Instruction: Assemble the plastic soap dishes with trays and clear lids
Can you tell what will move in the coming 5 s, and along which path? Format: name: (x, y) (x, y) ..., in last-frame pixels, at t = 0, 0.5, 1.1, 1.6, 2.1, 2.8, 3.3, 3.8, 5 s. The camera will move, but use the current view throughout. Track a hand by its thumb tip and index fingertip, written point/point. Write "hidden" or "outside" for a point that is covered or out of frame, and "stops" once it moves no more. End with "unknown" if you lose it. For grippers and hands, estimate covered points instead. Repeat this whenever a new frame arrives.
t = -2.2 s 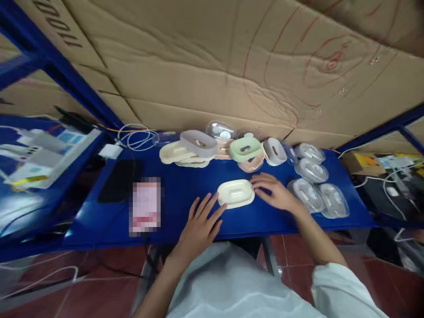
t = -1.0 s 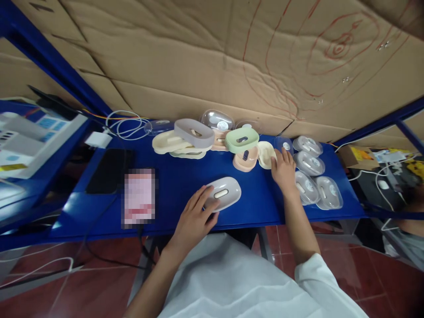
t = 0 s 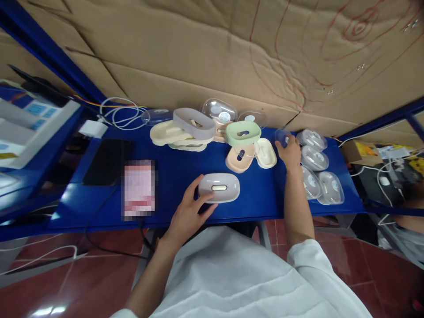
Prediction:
grey slotted soap dish: (219, 187) (218, 193) (270, 155) (293, 141) stops
clear plastic lid: (284, 139) (219, 191) (272, 153) (294, 140) stops
green slotted soap dish: (243, 133) (243, 133) (243, 133) (243, 133) (266, 156) (217, 201) (230, 193) stops
cream oval tray: (266, 153) (266, 153) (266, 153) (266, 153) (266, 153) (267, 154) (250, 199) hidden hidden
clear plastic lid: hidden hidden hidden hidden (243, 158) (243, 158) (243, 158) (243, 158) (232, 193)
peach slotted soap dish: (240, 156) (240, 156) (240, 156) (240, 156) (220, 165) (206, 160) stops
left hand: (213, 203)/(214, 195) (214, 208)/(209, 181) (213, 206)/(211, 183) (221, 201)/(227, 188) (222, 184)/(217, 175) (217, 215)/(222, 207) (226, 209)/(232, 203) (217, 214)/(233, 204) (222, 209)/(228, 193)
right hand: (277, 142)/(287, 134) (229, 211)/(217, 202) (267, 171)/(278, 153) (263, 153)/(259, 139) (267, 174)/(267, 167) (263, 172)/(269, 159) (257, 218)/(256, 205) (238, 214)/(230, 200) (235, 213)/(228, 200)

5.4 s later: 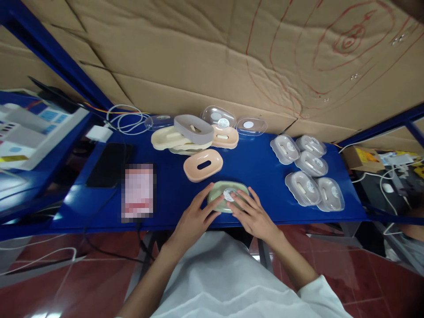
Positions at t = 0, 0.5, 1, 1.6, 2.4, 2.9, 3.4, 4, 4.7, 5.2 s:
green slotted soap dish: (227, 198) (256, 173) (277, 163) stops
clear plastic lid: (229, 196) (258, 172) (278, 161) stops
peach slotted soap dish: (203, 164) (203, 164) (220, 199) (203, 184) (196, 177) (199, 187) (184, 175) stops
peach slotted soap dish: (224, 137) (224, 137) (224, 137) (224, 143) (241, 183) (243, 176) (237, 188) (231, 185) (236, 186) (216, 197)
cream oval tray: hidden hidden hidden hidden (223, 154) (223, 154) (223, 154) (231, 197) hidden hidden
clear plastic lid: (251, 125) (251, 125) (251, 125) (251, 125) (251, 125) (251, 125) (251, 125) (251, 125) (251, 125) (242, 162)
left hand: (217, 211)/(223, 195) (213, 199)/(215, 181) (214, 215)/(222, 210) (201, 200)/(206, 193) (195, 196)/(201, 187) (193, 205)/(198, 198) (225, 214)/(232, 206) (217, 201)/(221, 196) (227, 200)/(235, 197) (204, 214)/(210, 207)
right hand: (237, 214)/(225, 205) (256, 189)/(255, 173) (230, 162)/(225, 147) (223, 150)/(220, 144) (247, 199)/(239, 189) (245, 191)/(239, 182) (233, 164)/(226, 156) (252, 196)/(253, 176) (246, 203)/(241, 194) (241, 175)/(240, 161)

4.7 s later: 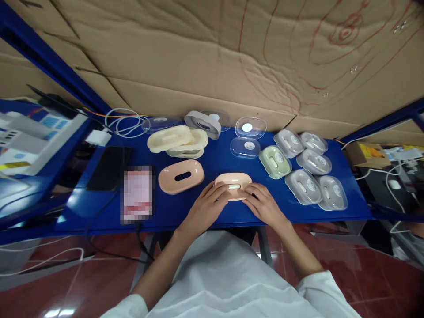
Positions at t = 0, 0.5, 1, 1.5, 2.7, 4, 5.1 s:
peach slotted soap dish: (182, 176) (182, 176) (182, 176) (182, 176) (180, 175) (207, 193) (212, 187)
peach slotted soap dish: (233, 186) (213, 198) (218, 196) (218, 195) (260, 170) stops
clear plastic lid: (245, 147) (240, 162) (220, 192) (219, 193) (261, 169) stops
clear plastic lid: (250, 127) (250, 127) (250, 127) (250, 127) hidden (221, 160) (221, 160)
cream oval tray: (169, 139) (169, 139) (169, 139) (169, 139) (169, 139) (161, 140) (215, 202)
left hand: (225, 201)/(233, 197) (202, 215)/(208, 208) (210, 211)/(218, 198) (210, 211)/(210, 202) (190, 199)/(187, 183) (200, 211)/(209, 201) (203, 208)/(212, 197)
right hand: (245, 203)/(239, 195) (239, 175)/(238, 161) (231, 210)/(219, 197) (228, 210)/(220, 197) unknown

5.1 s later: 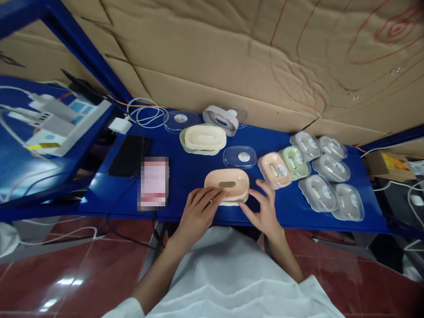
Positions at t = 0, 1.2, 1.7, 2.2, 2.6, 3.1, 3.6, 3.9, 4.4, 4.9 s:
peach slotted soap dish: (227, 184) (224, 193) (228, 195) (226, 196) (225, 192) (246, 146) stops
clear plastic lid: (239, 156) (226, 191) (229, 195) (227, 196) (226, 191) (247, 144) stops
cream oval tray: (205, 137) (205, 137) (205, 137) (205, 137) (205, 137) (197, 140) (206, 193) (209, 201) hidden hidden
green slotted soap dish: (193, 144) (193, 144) (193, 144) (193, 144) (193, 144) (193, 144) (193, 144) (196, 143) (214, 189) (204, 188)
left hand: (216, 204)/(227, 194) (212, 208)/(220, 195) (215, 210)/(226, 197) (218, 209)/(221, 189) (218, 206)/(218, 184) (212, 200)/(210, 182) (214, 205)/(220, 196) (208, 209)/(213, 195) (208, 206)/(216, 196) (203, 205)/(206, 194)
right hand: (241, 204)/(243, 191) (232, 208)/(225, 193) (233, 209)/(227, 198) (237, 211)/(233, 201) (236, 204)/(226, 194) (215, 156)/(209, 142) (223, 179)/(212, 174) (205, 150)/(198, 144) (227, 205)/(213, 201) (220, 202)/(207, 199)

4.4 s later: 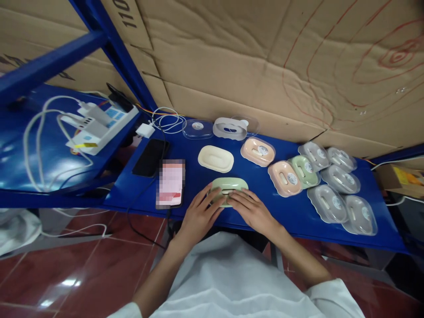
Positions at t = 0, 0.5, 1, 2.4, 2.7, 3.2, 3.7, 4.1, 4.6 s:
green slotted soap dish: (229, 190) (219, 189) (227, 195) (234, 198) (249, 169) (261, 158) (257, 158) stops
cream oval tray: (216, 159) (216, 159) (216, 159) (216, 159) (216, 159) (220, 173) (221, 198) hidden hidden
grey slotted soap dish: (230, 129) (230, 129) (230, 129) (230, 129) (230, 129) (230, 129) (227, 175) (227, 191) (232, 191)
clear plastic lid: (247, 125) (247, 125) (249, 126) (235, 197) (250, 167) (262, 156) (257, 156) stops
left hand: (219, 207)/(228, 198) (215, 206)/(219, 195) (219, 208)/(225, 198) (224, 213)/(224, 192) (220, 198)/(219, 177) (218, 193)/(223, 182) (215, 209)/(222, 196) (219, 206)/(227, 197) (223, 205)/(227, 192)
right hand: (238, 208)/(224, 203) (231, 204)/(219, 201) (255, 122)/(252, 118) (241, 213)/(227, 209) (254, 186)/(244, 172) (239, 161)/(235, 149) (238, 191)/(228, 182) (237, 210)/(226, 202) (242, 207)/(231, 201)

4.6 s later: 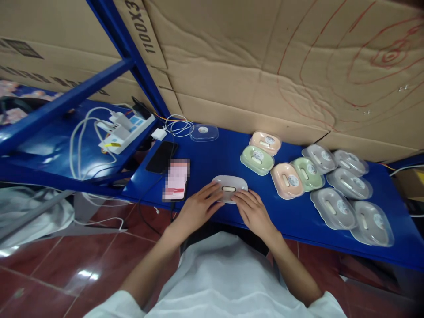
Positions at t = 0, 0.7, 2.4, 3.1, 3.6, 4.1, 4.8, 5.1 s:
grey slotted soap dish: (229, 188) (234, 188) (237, 189) (237, 186) (228, 177) (224, 160) (218, 153) (218, 152)
clear plastic lid: (258, 158) (258, 158) (258, 158) (258, 158) (258, 158) (258, 158) (252, 159) (249, 154)
clear plastic lid: (204, 133) (216, 146) (238, 185) (238, 184) (228, 174) (224, 157) (216, 137) (214, 130)
left hand: (220, 202)/(225, 191) (214, 154)/(216, 143) (232, 200)/(239, 185) (232, 200)/(239, 185) (226, 189)/(231, 178) (219, 168)/(224, 160) (213, 146)/(214, 143) (218, 163)/(219, 157)

